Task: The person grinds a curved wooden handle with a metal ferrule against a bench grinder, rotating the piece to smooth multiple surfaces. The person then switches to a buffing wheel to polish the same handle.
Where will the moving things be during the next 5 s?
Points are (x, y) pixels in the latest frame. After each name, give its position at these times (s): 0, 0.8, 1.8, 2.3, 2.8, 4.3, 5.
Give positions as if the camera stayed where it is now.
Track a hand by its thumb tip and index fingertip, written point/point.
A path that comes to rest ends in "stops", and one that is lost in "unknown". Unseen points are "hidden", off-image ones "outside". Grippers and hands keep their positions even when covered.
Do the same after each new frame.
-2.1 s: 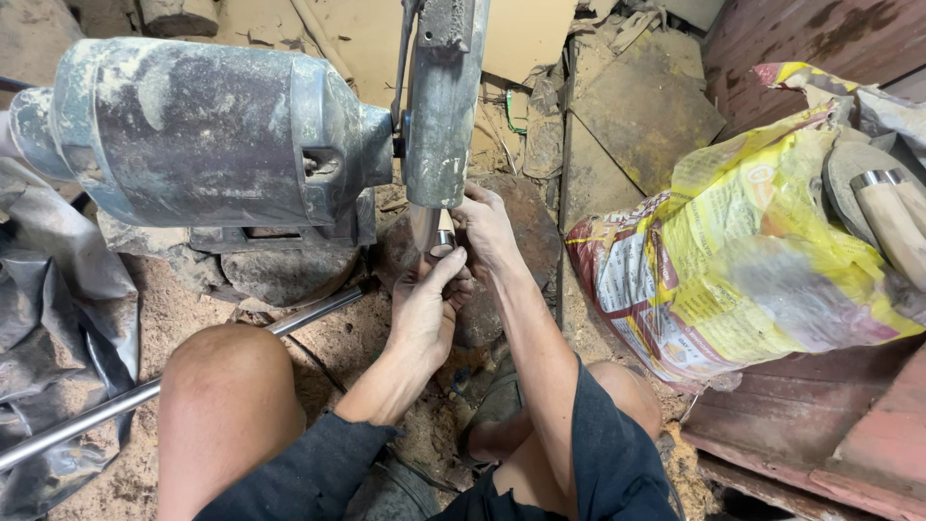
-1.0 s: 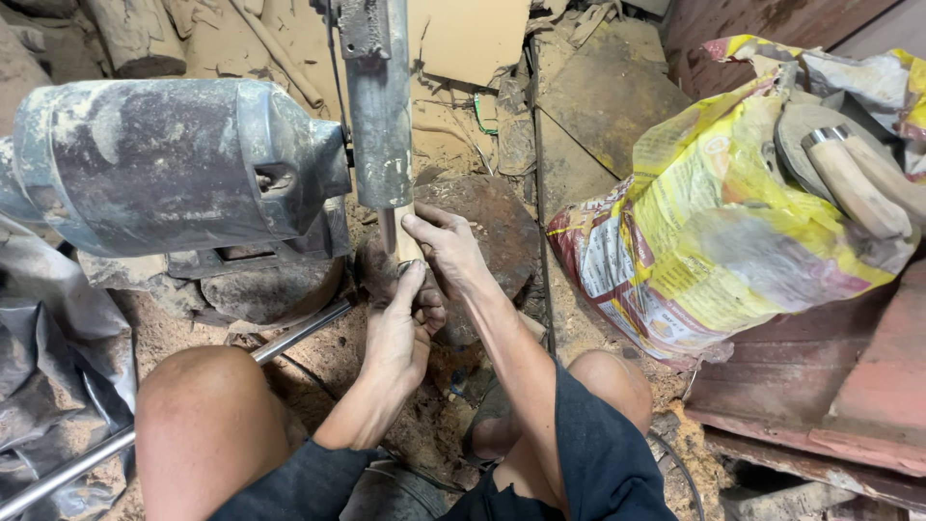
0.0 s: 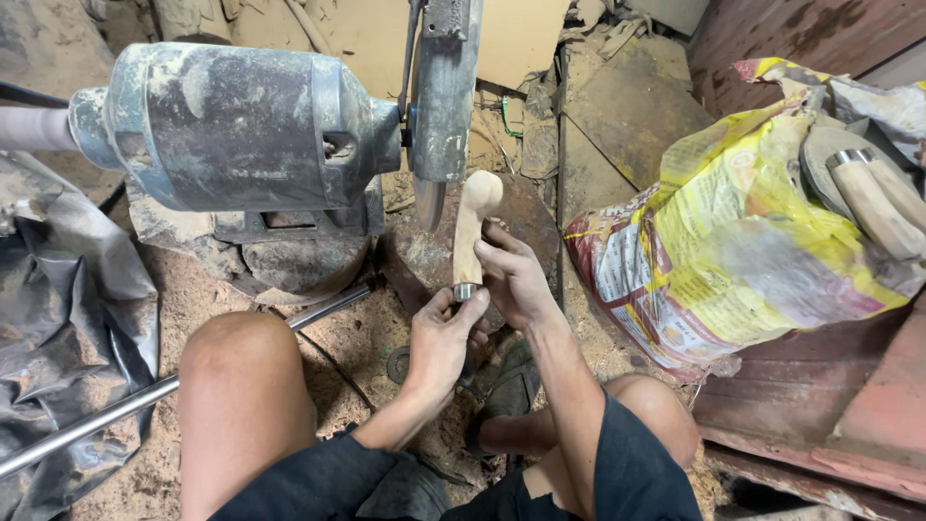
curved wooden handle with metal ferrule: (469, 232) (451, 214) (468, 231) (487, 236) (481, 238) (452, 210) (489, 262)
left hand: (483, 295)/(480, 301) (457, 232)/(459, 242) (480, 299)/(476, 297) (475, 303)/(479, 292) (486, 299)/(475, 292) (455, 235)/(462, 249) (468, 328)/(453, 304)
right hand: (481, 244)/(465, 222) (450, 192)/(442, 180) (485, 244)/(468, 222) (510, 245)/(485, 234) (497, 242)/(476, 231) (458, 186)/(446, 184) (515, 258)/(499, 231)

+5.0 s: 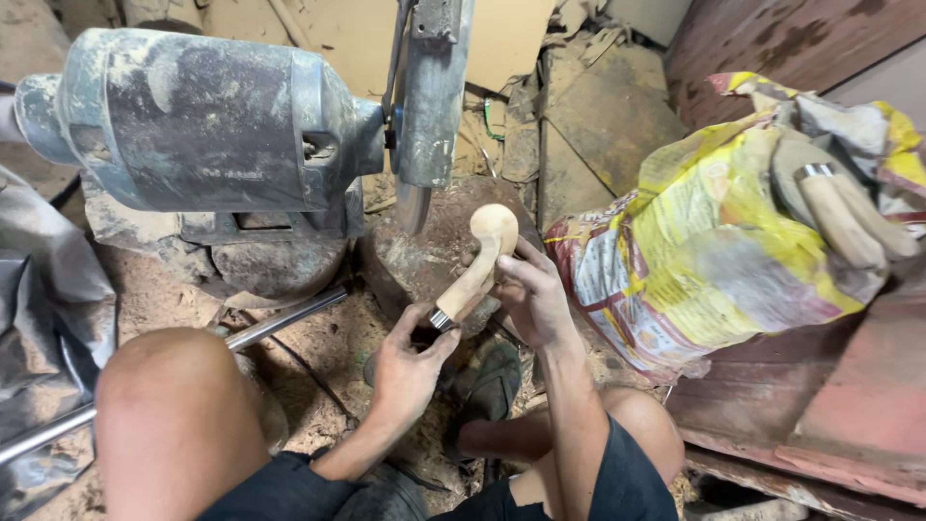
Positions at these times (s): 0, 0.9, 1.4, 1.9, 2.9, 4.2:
curved wooden handle with metal ferrule: (479, 268) (476, 283) (474, 247) (471, 215) (446, 200) (443, 209)
left hand: (456, 334)/(442, 310) (457, 362)/(456, 329) (463, 316)/(467, 290) (459, 277)/(471, 268) (444, 233)/(453, 238) (446, 252)/(457, 262)
right hand: (506, 264)/(490, 236) (500, 281)/(493, 235) (499, 227)/(471, 217) (488, 223)/(469, 221) (453, 186)/(444, 173) (443, 201)/(440, 191)

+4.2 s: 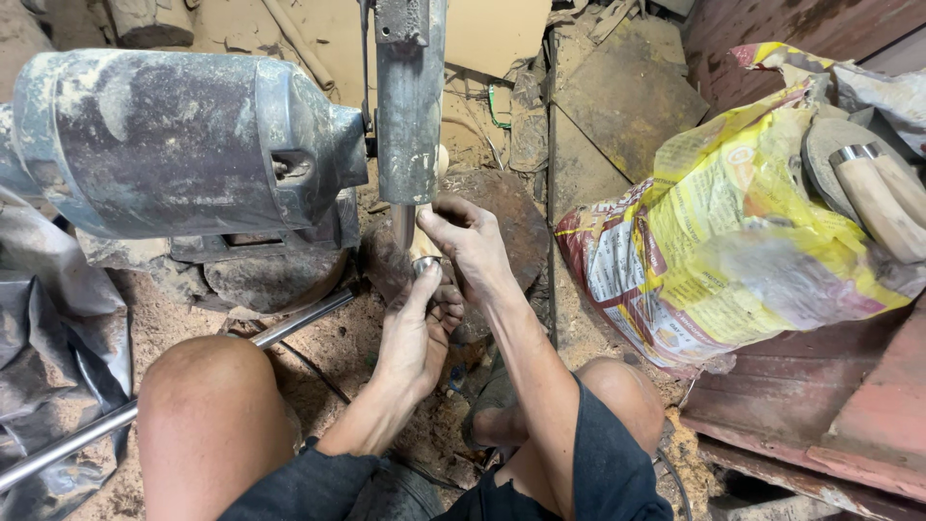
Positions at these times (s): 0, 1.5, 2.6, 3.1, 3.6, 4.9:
curved wooden handle with metal ferrule: (425, 224) (441, 261) (428, 260) (466, 281) (458, 265) (471, 265)
left hand: (430, 271)/(444, 279) (466, 333)/(477, 337) (445, 323)/(458, 334) (478, 353)/(458, 352) (476, 336)/(466, 336) (486, 336)/(474, 317)
right hand: (424, 217)/(423, 203) (459, 274)/(448, 257) (434, 270)/(441, 248) (490, 280)/(464, 268) (476, 275)/(461, 260) (499, 252)/(465, 260)

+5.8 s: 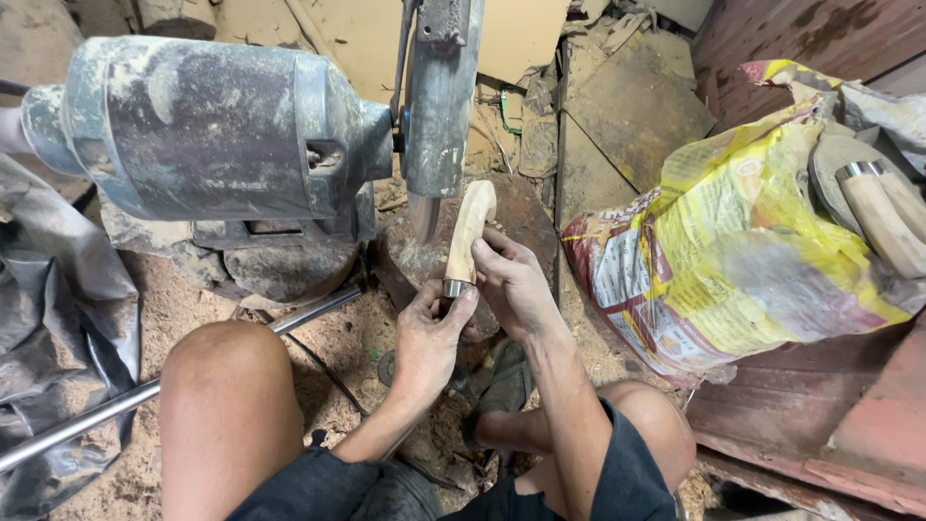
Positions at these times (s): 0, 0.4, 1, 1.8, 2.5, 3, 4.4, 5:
curved wooden handle with metal ferrule: (467, 234) (444, 199) (442, 199) (439, 199) (435, 234) (440, 230) (437, 366) (456, 371)
left hand: (473, 292)/(471, 294) (448, 252)/(450, 267) (438, 237)/(446, 256) (444, 255)/(451, 266) (458, 299)/(463, 305) (462, 294)/(466, 305) (417, 344)/(427, 321) (445, 353)/(459, 333)
right hand: (481, 246)/(464, 230) (452, 208)/(446, 187) (445, 197)/(449, 178) (441, 211)/(441, 189) (449, 255)/(444, 231) (453, 229)/(444, 222) (454, 406)/(437, 349) (481, 422)/(465, 366)

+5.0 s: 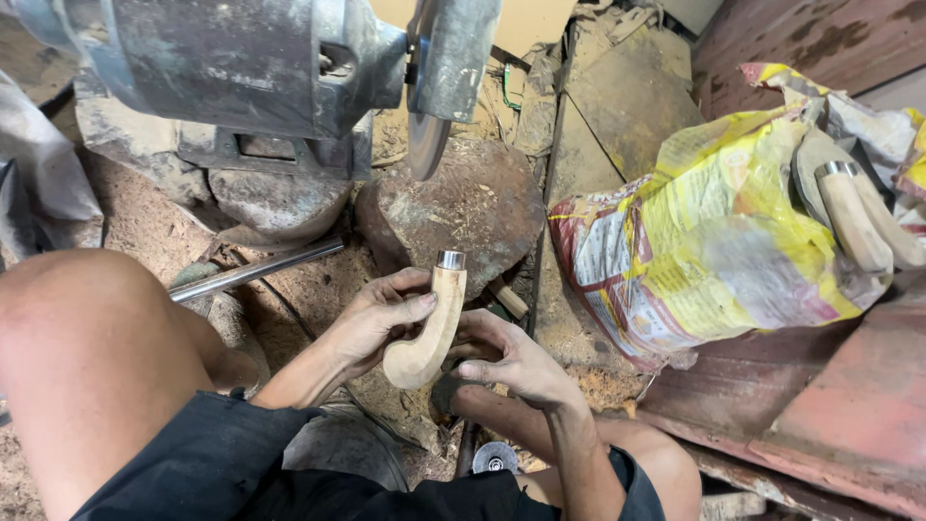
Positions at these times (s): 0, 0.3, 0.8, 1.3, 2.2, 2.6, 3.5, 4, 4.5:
curved wooden handle with metal ferrule: (438, 321) (438, 328) (425, 344) (428, 348) (418, 330) (435, 291) (464, 266) (482, 291) (474, 308)
dark hammer: (467, 434) (467, 434) (467, 434) (467, 434) (460, 481) (448, 438) (544, 314) (504, 411) (569, 389)
left hand: (430, 301)/(445, 285) (429, 302)/(446, 290) (436, 332)/(447, 294) (444, 331)/(450, 299) (440, 320)/(428, 299) (462, 311)/(453, 295) (488, 267)/(491, 258) (493, 305)/(478, 260) (499, 331)/(494, 300)
right hand: (458, 369)/(446, 320) (454, 380)/(440, 337) (432, 404)/(421, 355) (460, 409)/(465, 387) (460, 433)/(469, 435) (474, 390)/(476, 395) (517, 268)/(517, 247) (497, 361)/(499, 364) (547, 353)/(560, 330)

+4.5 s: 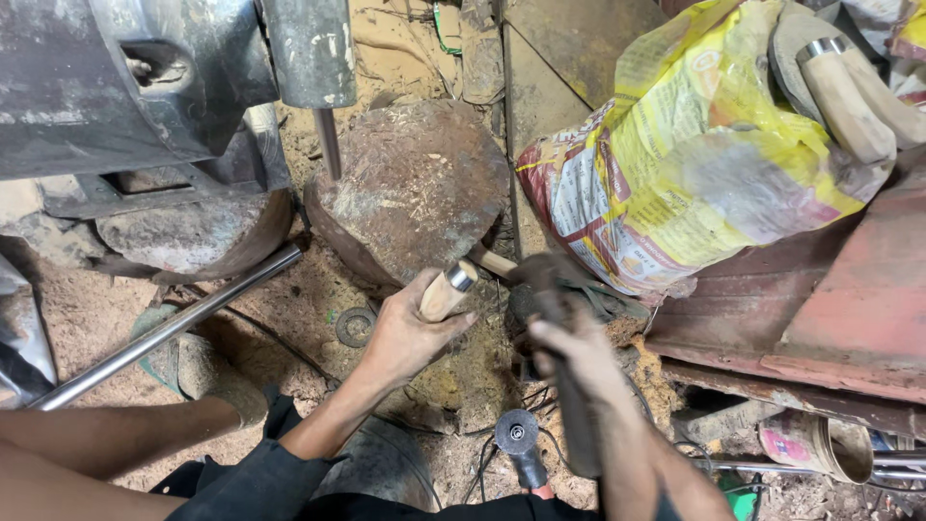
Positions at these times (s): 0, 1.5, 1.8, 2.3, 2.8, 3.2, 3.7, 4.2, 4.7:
curved wooden handle with metal ferrule: (441, 297) (452, 344) (447, 365) (439, 364) (465, 335) (457, 313) (479, 334) (460, 396) (401, 454)
dark hammer: (566, 362) (470, 413) (470, 407) (467, 409) (467, 420) (462, 408) stops
left hand: (475, 317)/(463, 282) (430, 334)/(465, 298) (427, 350)/(474, 319) (418, 329)/(460, 315) (462, 348)/(469, 282) (463, 325)/(446, 276) (457, 323)/(464, 299) (460, 389)/(458, 334) (364, 430)/(376, 386)
right hand: (535, 327)/(548, 294) (436, 387)/(442, 375) (438, 391)/(449, 383) (439, 398)/(446, 384) (448, 399)/(450, 373) (472, 359)/(470, 330) (464, 408)/(490, 332) (433, 505)/(455, 385) outside/(402, 432)

